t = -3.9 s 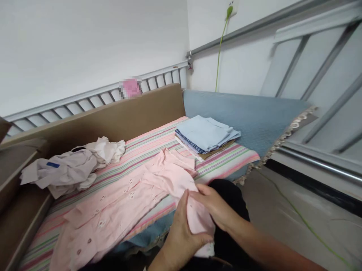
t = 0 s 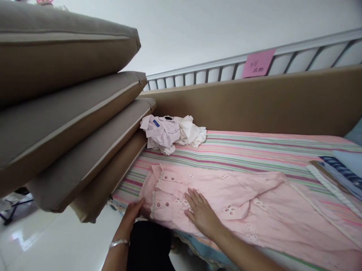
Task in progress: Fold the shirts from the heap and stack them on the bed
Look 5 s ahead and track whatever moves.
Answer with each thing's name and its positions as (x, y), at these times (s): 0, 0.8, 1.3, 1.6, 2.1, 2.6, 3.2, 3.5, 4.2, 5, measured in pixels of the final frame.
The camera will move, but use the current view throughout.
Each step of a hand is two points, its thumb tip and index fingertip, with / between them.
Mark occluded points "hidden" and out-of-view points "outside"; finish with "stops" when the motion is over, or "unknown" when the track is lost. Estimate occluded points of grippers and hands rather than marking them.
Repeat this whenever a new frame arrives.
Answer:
pink buttoned blouse: (238, 205) (220, 200) (267, 205) (258, 207) (257, 207) (254, 205) (257, 206) (260, 207) (261, 207) (250, 201)
right hand: (187, 212)/(184, 195) (190, 183)/(183, 185) (247, 176)/(232, 179) unknown

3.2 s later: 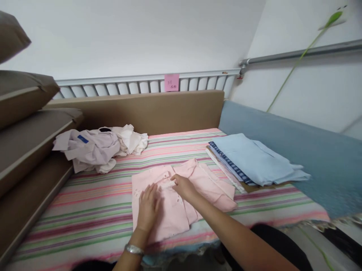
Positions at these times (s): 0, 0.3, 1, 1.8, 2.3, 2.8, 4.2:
pink buttoned blouse: (180, 194) (180, 195) (179, 195) (177, 192) (181, 195) (161, 201) (159, 201)
left hand: (158, 197)/(157, 186) (165, 196)/(170, 191) (159, 192)/(163, 189) (170, 185)/(165, 176) (176, 194)/(170, 182) (132, 184)/(144, 184) (167, 227)/(161, 235)
right hand: (175, 188)/(171, 181) (171, 187)/(169, 190) (170, 184)/(170, 186) (210, 171)/(206, 170) (211, 173)/(210, 173) unknown

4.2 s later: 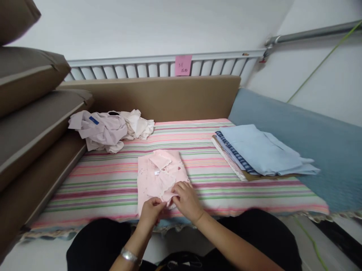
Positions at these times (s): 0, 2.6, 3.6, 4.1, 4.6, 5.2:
pink buttoned blouse: (162, 179) (188, 169) (186, 179) stops
left hand: (168, 199)/(162, 205) (156, 149)/(152, 147) (157, 185)/(152, 182) (162, 167)/(161, 170) (160, 168)/(158, 169) (164, 169)/(161, 174)
right hand: (176, 194)/(173, 194) (209, 159)/(209, 165) (217, 191)/(215, 190) (210, 173)/(210, 175) (209, 173)/(210, 174) (203, 168)/(202, 173)

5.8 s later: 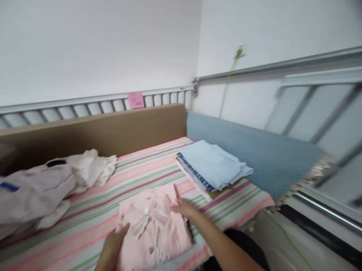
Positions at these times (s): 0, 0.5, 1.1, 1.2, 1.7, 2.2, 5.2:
pink buttoned blouse: (153, 227) (170, 181) (211, 166) (209, 165) (214, 166) (211, 165) (199, 160)
pale lavender shirt: (31, 196) hidden hidden hidden hidden hidden (13, 200)
left hand: (129, 223)/(128, 227) (154, 164)/(150, 164) (200, 144)/(197, 146) (199, 146)/(196, 148) (210, 151)/(204, 144) (216, 174)/(209, 162) (32, 209)/(30, 196)
right hand: (171, 210)/(171, 207) (196, 177)/(192, 172) (226, 168)/(225, 168) (227, 168)/(225, 167) (246, 169)/(243, 168) (205, 158)/(204, 151) unknown

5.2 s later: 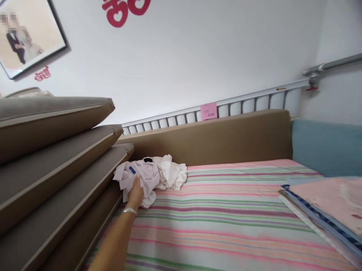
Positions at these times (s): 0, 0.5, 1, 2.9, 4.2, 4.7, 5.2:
pale lavender shirt: (139, 179) (138, 182) (151, 221) outside hidden (168, 256) (238, 247)
left hand: (142, 189)/(141, 179) (141, 194)/(140, 196) (186, 268)/outside outside unknown

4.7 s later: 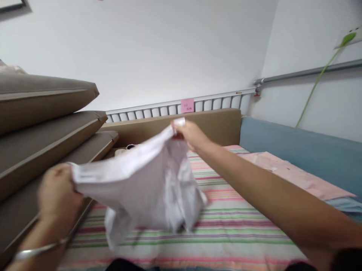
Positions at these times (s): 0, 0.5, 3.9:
pale lavender shirt: (153, 184) (192, 183) (196, 201)
right hand: (179, 123)/(174, 128) (228, 145)/(222, 149) (243, 224)/(246, 231)

